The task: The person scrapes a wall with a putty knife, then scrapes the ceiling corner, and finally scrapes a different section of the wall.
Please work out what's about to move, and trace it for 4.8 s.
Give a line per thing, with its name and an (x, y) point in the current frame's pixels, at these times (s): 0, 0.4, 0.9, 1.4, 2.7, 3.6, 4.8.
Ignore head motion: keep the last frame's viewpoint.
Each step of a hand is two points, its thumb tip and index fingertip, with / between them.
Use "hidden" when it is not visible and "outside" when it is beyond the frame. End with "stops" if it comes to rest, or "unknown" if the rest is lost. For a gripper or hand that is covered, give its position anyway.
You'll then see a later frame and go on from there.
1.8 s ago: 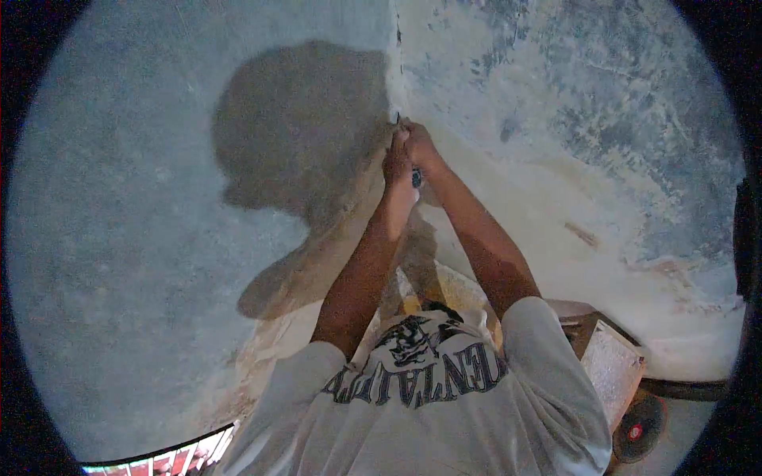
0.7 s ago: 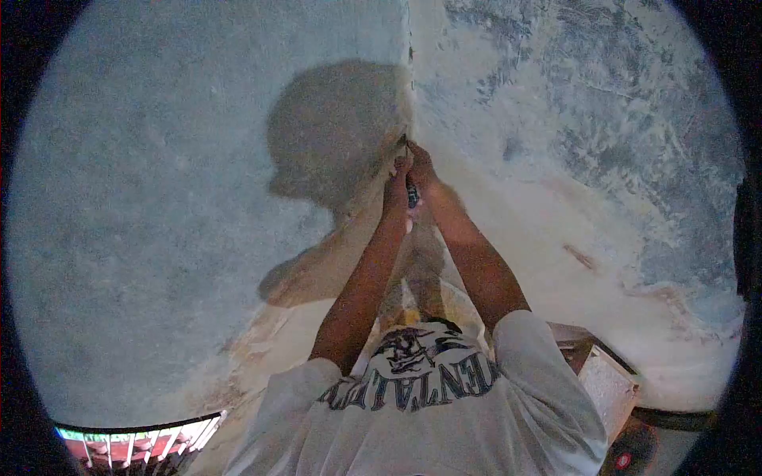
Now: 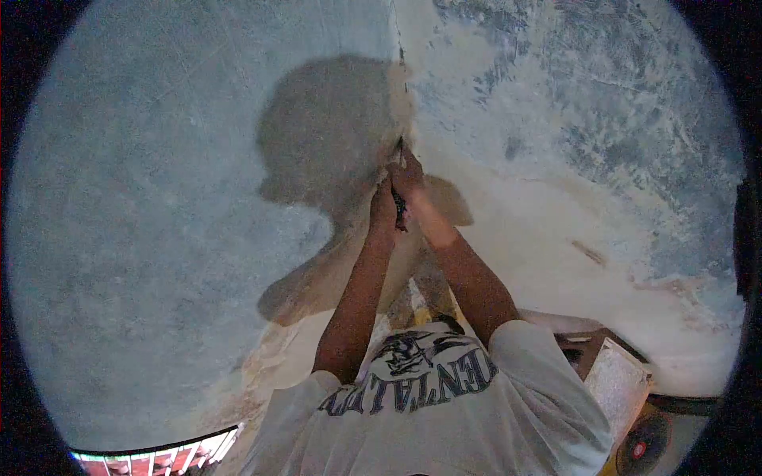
putty knife with black patterned handle: (399, 190) (404, 191) (407, 183) (405, 179) (395, 215) (406, 206) (397, 223)
left hand: (386, 169)/(403, 192) (400, 171)/(407, 192) (403, 162)/(411, 181) (397, 160)/(409, 183) (389, 195)/(396, 216) (395, 184)/(411, 203) (387, 208)/(400, 223)
right hand: (394, 163)/(407, 142) (393, 164)/(402, 143) (395, 157)/(406, 137) (397, 146)/(397, 137) (386, 182)/(392, 156) (394, 176)/(397, 154) (386, 193)/(388, 170)

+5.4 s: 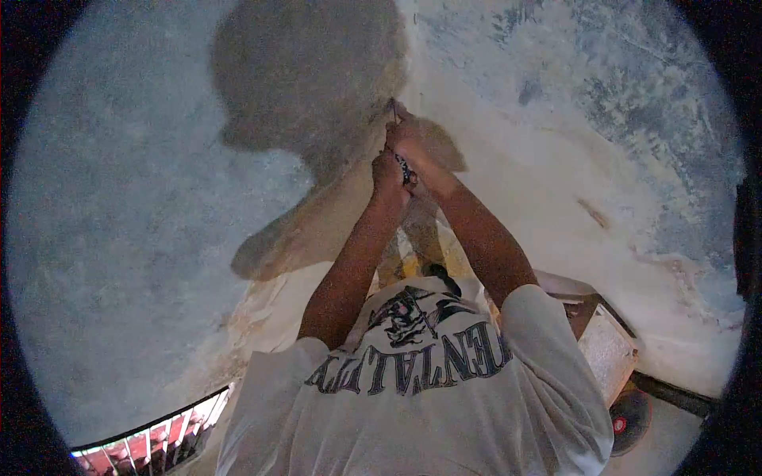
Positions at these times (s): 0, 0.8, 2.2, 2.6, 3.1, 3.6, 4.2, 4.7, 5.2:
putty knife with black patterned handle: (400, 155) (402, 155) (405, 146) (407, 143) (409, 142) (412, 138) (415, 138) (412, 134) (412, 131)
left hand: (391, 141)/(404, 153) (391, 134)/(405, 146) (396, 134)/(410, 141) (392, 128)/(405, 141) (403, 128)/(414, 143) (400, 122)/(411, 136) (402, 124)/(411, 135) (401, 119)/(412, 129) (400, 119)/(410, 129)
right hand: (387, 123)/(393, 101) (388, 122)/(391, 96) (389, 115)/(392, 95) (385, 113)/(392, 96) (389, 118)/(393, 93) (388, 115)/(393, 101) (386, 111)/(392, 100) (388, 105)/(393, 94) (386, 103)/(394, 102)

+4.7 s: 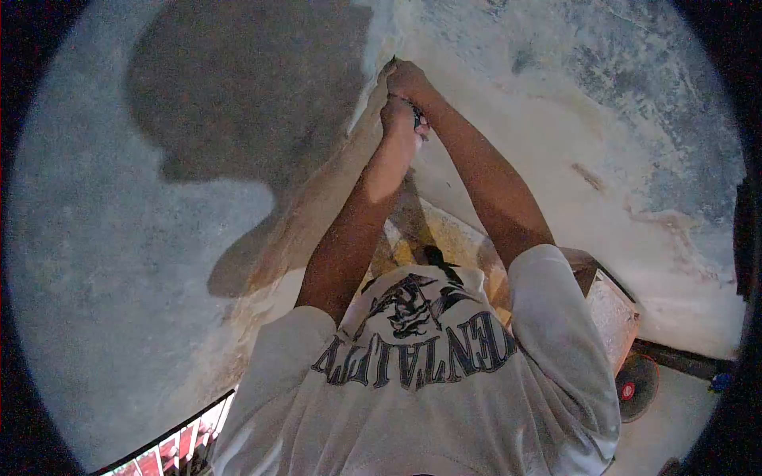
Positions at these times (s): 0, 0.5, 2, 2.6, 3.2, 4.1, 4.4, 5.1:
putty knife with black patterned handle: (411, 105) (410, 103) (413, 99) (413, 99) (408, 105) (396, 120) (398, 120) (406, 123)
left hand: (400, 90)/(411, 99) (399, 90)/(409, 99) (399, 81)/(413, 96) (404, 83)/(417, 97) (398, 90)/(412, 100) (393, 106)/(405, 120) (397, 106)/(406, 122) (403, 112)/(412, 128)

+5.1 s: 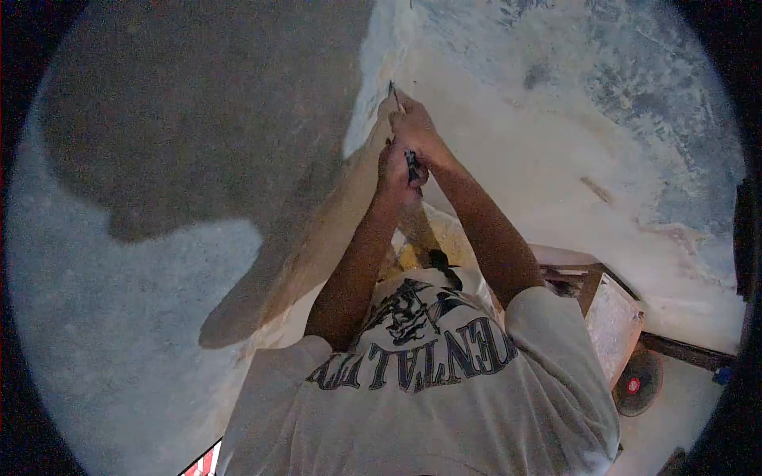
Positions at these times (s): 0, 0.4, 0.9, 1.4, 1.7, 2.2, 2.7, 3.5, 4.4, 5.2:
putty knife with black patterned handle: (406, 145) (406, 137) (400, 148) (407, 149) (408, 151) (408, 144) (405, 142) (398, 136) (409, 127) (413, 116)
thin gray stick-like tool: hidden hidden hidden hidden hidden hidden (462, 142) (416, 100) (433, 89) (435, 77)
left hand: (403, 135)/(414, 152) (401, 129)/(410, 146) (407, 142)/(410, 150) (410, 134)/(416, 140) (413, 134)/(420, 139) (411, 128)/(413, 133) (397, 118)/(418, 138) (400, 117)/(410, 135) (413, 111)/(422, 114) (415, 97)/(422, 104)
right hand: (389, 111)/(391, 94) (394, 110)/(396, 89) (404, 115)/(400, 114) (428, 148)/(403, 158) (429, 169)/(419, 185) (432, 204)/(429, 200) (437, 142)/(428, 140) (395, 116)/(392, 104) (407, 107)/(405, 106) (409, 93)/(405, 92)

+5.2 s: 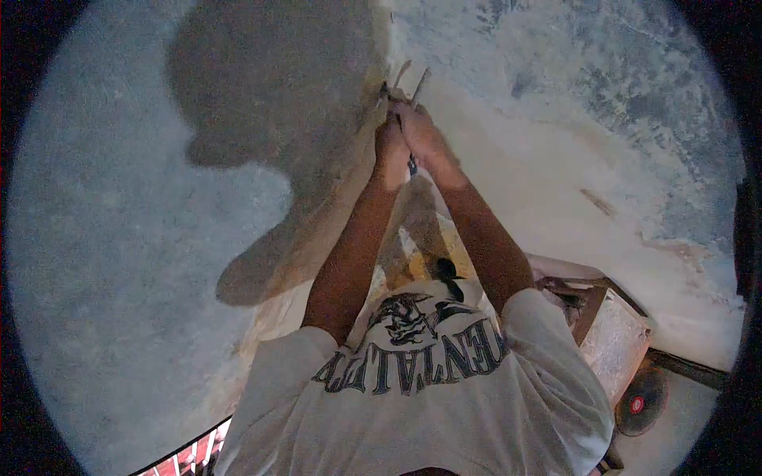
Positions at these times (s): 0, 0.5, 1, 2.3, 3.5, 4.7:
putty knife with black patterned handle: (399, 127) (389, 141) (390, 147) (389, 149) (394, 144) (386, 169)
thin gray stick-like tool: (419, 88) (409, 104) (410, 112) (409, 112) (412, 105) (410, 135)
left hand: (400, 109)/(410, 116) (390, 121)/(403, 137) (388, 132)/(400, 139) (389, 131)/(402, 137) (400, 133)/(404, 133) (383, 149)/(398, 162)
right hand: (392, 106)/(391, 104) (387, 125)/(385, 128) (387, 131)/(387, 132) (388, 133)/(388, 128) (394, 132)/(392, 125) (385, 153)/(391, 152)

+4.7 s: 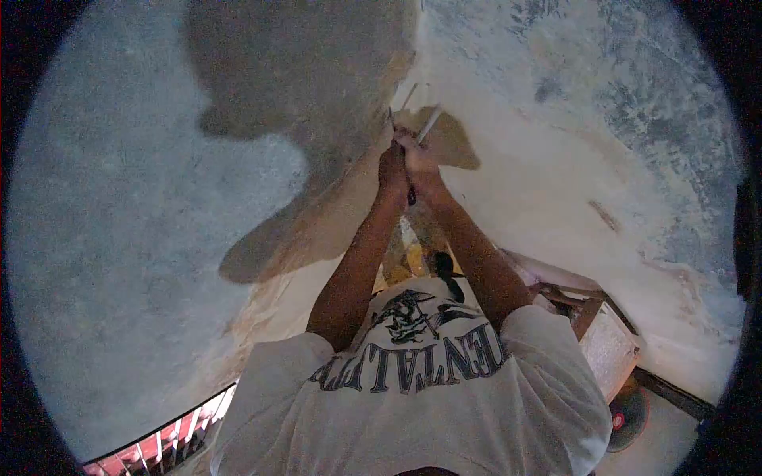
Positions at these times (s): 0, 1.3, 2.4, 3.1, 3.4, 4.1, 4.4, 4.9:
putty knife with black patterned handle: (401, 156) (393, 165) (392, 167) (396, 165) (397, 164) (397, 156) (398, 160) (384, 183)
thin gray stick-like tool: (429, 125) (415, 127) (410, 130) (413, 125) (414, 121) (416, 118) (419, 118) (404, 144)
left hand: (401, 135)/(414, 150) (387, 145)/(407, 159) (387, 150)/(404, 165) (392, 151)/(405, 167) (394, 148)/(407, 167) (396, 140)/(405, 156) (392, 142)/(404, 159) (382, 161)/(398, 183)
right hand: (402, 139)/(407, 140) (395, 152)/(397, 151) (383, 147)/(384, 144) (386, 145)/(388, 141) (388, 141)/(388, 143) (395, 136)/(388, 137) (388, 139)/(384, 138) (380, 158)/(379, 153)

